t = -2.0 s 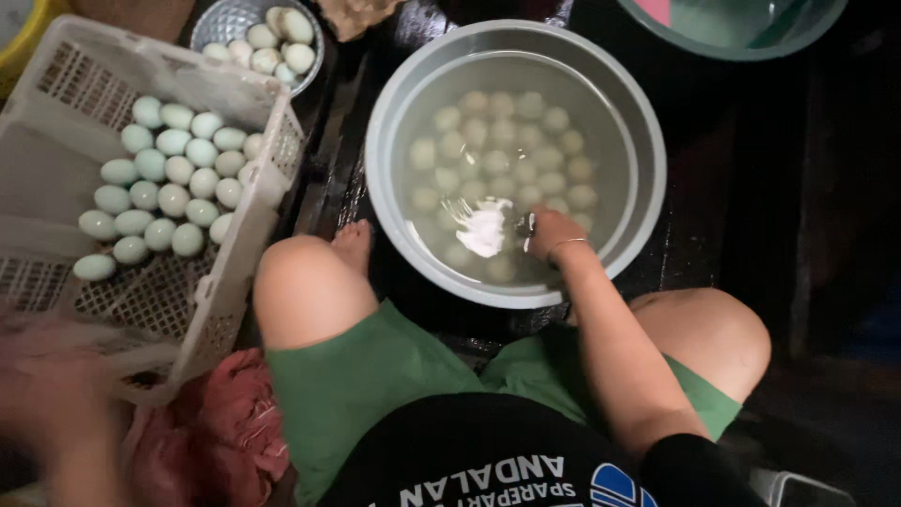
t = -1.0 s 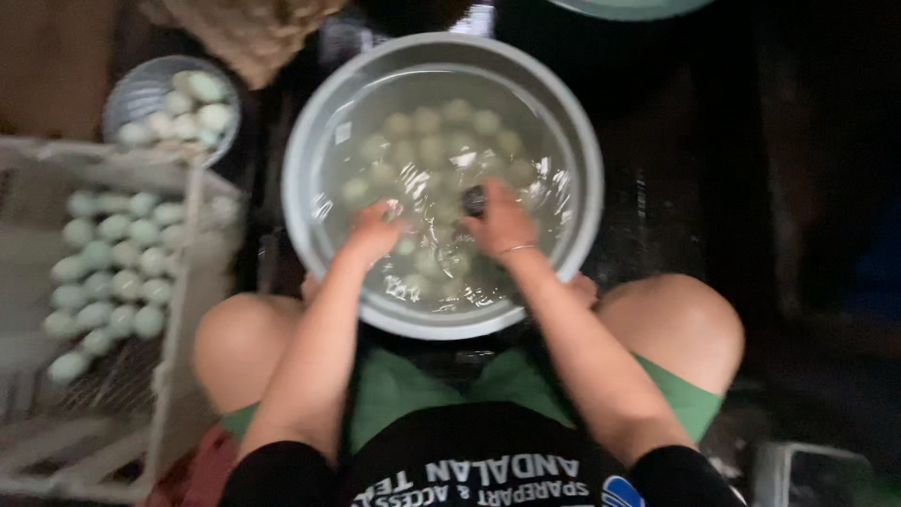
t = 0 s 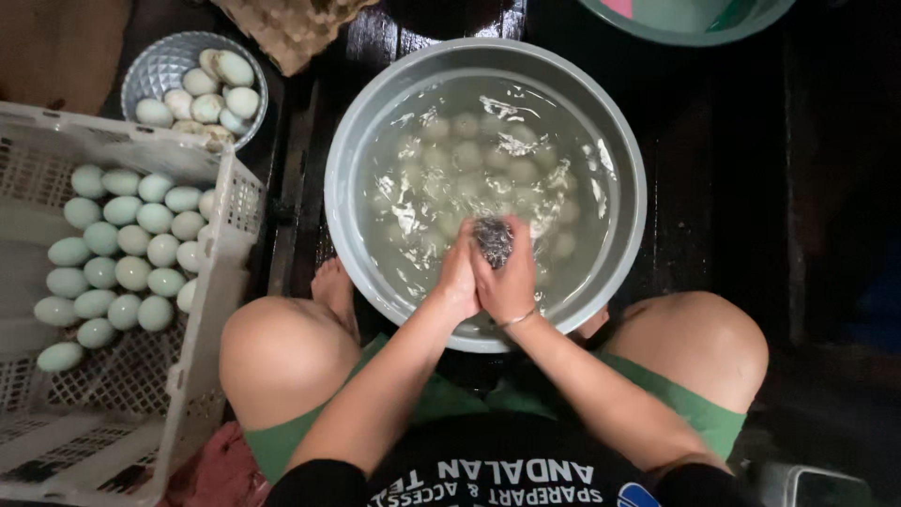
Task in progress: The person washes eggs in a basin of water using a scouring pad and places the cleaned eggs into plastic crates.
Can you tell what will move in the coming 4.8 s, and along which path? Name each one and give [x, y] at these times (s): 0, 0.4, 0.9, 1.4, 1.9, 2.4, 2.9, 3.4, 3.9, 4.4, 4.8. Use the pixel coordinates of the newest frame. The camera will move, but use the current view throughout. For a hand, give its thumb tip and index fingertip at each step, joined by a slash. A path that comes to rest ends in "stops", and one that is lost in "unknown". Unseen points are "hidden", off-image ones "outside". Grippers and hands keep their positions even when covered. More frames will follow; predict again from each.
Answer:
steel wool scouring pad: [491, 238] [524, 206] [518, 214] [520, 203] [506, 225] [495, 249] [524, 207] [524, 241] [525, 209] [520, 209] [529, 191]
pale green duck egg: [487, 256] [495, 258] [491, 248] [487, 245] [489, 247] [490, 249] [492, 252] [462, 232] [489, 245] [492, 251] [493, 242]
left hand: [478, 216]/[498, 221] [495, 221]/[505, 227] [479, 212]/[497, 223] [482, 212]/[492, 221] [482, 218]/[500, 227] [488, 219]/[499, 225] [486, 219]/[498, 231] [487, 228]/[466, 220] [482, 212]/[498, 221] stops
right hand: [505, 201]/[528, 191] [500, 209]/[526, 197] [518, 224]/[525, 194] [491, 209]/[516, 191] [481, 225]/[508, 205] [485, 237]/[517, 212] [501, 210]/[530, 190] [516, 256]/[527, 235] [495, 211]/[518, 201] [495, 216]/[520, 195] [509, 212]/[528, 176]

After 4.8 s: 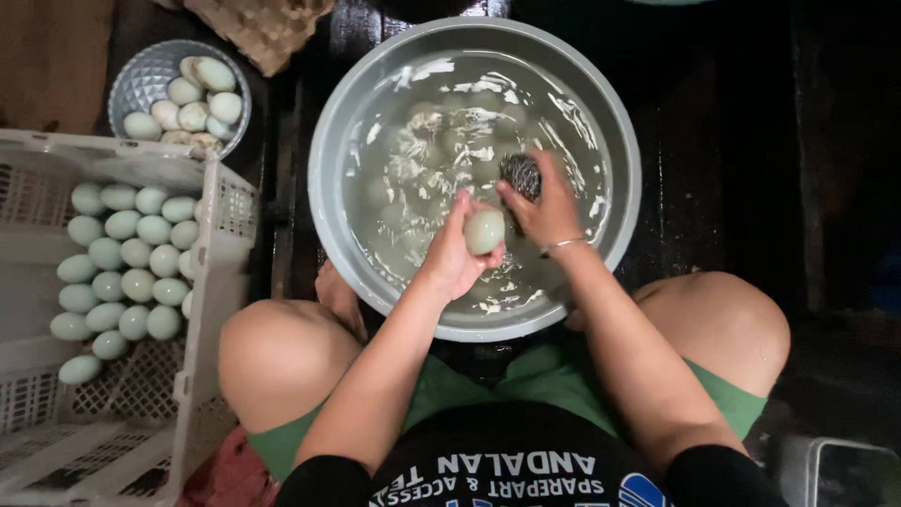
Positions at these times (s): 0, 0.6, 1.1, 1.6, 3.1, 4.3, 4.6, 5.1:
steel wool scouring pad: [520, 176] [511, 186] [504, 196] [490, 218] [493, 209] [496, 202] [500, 198] [486, 212]
right hand: [501, 200]/[518, 161] [490, 193]/[512, 172] [487, 192]/[513, 174] [478, 212]/[507, 187] [480, 207]/[504, 187] [476, 202]/[506, 179] [491, 192]/[517, 172] [467, 214]/[494, 182]

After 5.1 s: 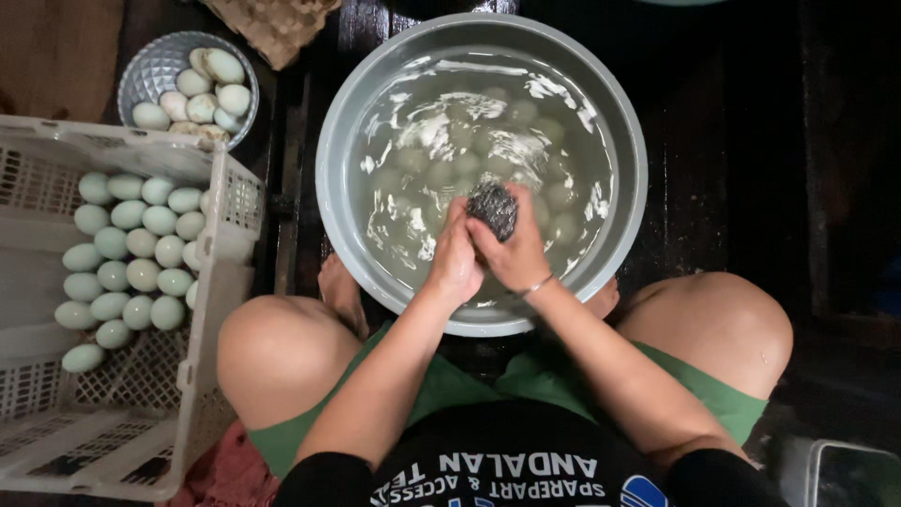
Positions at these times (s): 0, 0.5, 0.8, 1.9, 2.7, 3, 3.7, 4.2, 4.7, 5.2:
steel wool scouring pad: [493, 210] [531, 190] [505, 189] [513, 178] [480, 215] [483, 220] [509, 184] [498, 194] [489, 208] [524, 188]
left hand: [469, 207]/[483, 209] [456, 195]/[471, 209] [471, 197]/[491, 208] [477, 205]/[479, 213] [455, 189]/[475, 186] [451, 188]/[478, 188] [474, 198]/[479, 202] [464, 190]/[484, 203] [458, 196]/[473, 193] [456, 187]/[467, 200]
right hand: [473, 212]/[501, 180] [507, 200]/[537, 178] [484, 191]/[505, 180] [493, 197]/[517, 169] [467, 211]/[492, 181] [471, 227]/[496, 192] [506, 209]/[522, 176] [479, 198]/[503, 175] [476, 207]/[504, 181] [499, 196]/[523, 177]

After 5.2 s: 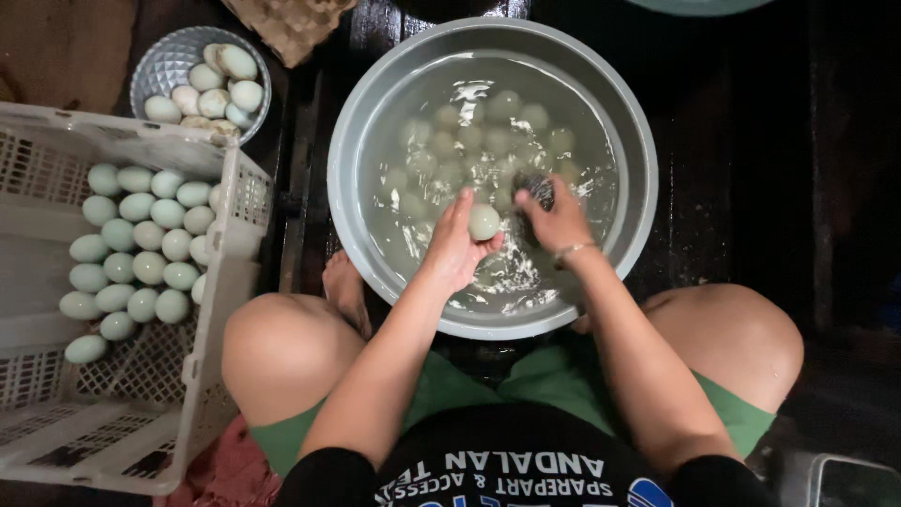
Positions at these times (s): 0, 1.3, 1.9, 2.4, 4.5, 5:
steel wool scouring pad: [534, 192] [526, 235] [521, 225] [535, 236] hidden hidden
pale green duck egg: [483, 221] hidden [163, 176] [70, 352] hidden hidden
left hand: [467, 189]/[477, 202] [479, 245]/[472, 228] [204, 179]/[184, 166] [129, 347]/[92, 331] outside outside
right hand: [510, 199]/[533, 181] [517, 250]/[517, 220] [521, 245]/[522, 210] [526, 252]/[542, 221] unknown

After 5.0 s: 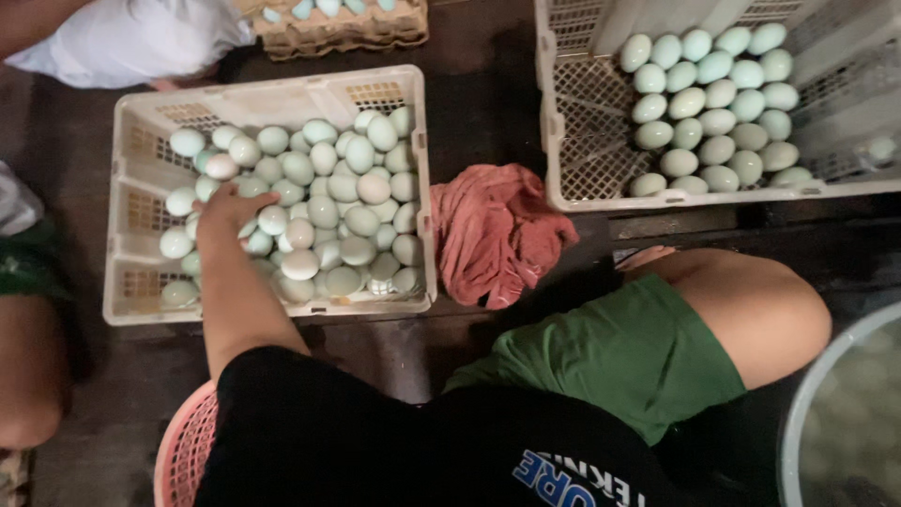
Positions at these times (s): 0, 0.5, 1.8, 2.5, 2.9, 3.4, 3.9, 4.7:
steel wool scouring pad: hidden outside outside outside outside [880, 499] outside outside
pale blue duck egg: hidden hidden [897, 437] outside [898, 506] outside outside [895, 499]
left hand: [286, 201]/[239, 188] [301, 134]/[283, 114] outside outside outside outside outside outside

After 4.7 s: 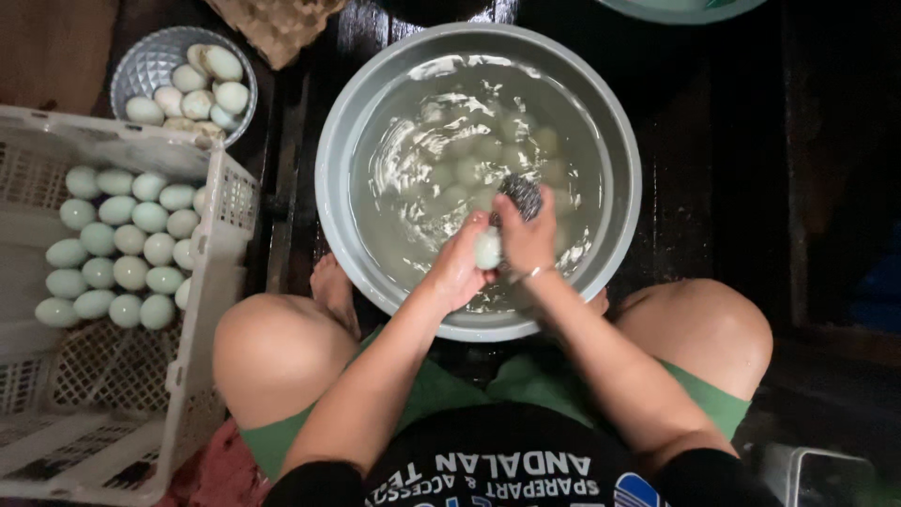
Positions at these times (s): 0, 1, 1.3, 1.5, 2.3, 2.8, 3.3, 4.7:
steel wool scouring pad: [520, 197] [510, 200] [517, 199] [491, 234] [510, 196] [506, 207] [505, 197] [501, 190]
left hand: [484, 213]/[500, 222] [475, 211]/[492, 219] [481, 218]/[495, 226] [478, 210]/[493, 218] [475, 211]/[488, 218] [475, 211]/[494, 224] [482, 217]/[498, 222] [475, 217]/[478, 203]
right hand: [487, 201]/[521, 186] [478, 203]/[510, 190] [489, 208]/[513, 197] [483, 219]/[510, 209] [482, 201]/[504, 190] [483, 211]/[508, 201] [491, 216]/[512, 189] [478, 201]/[504, 178]

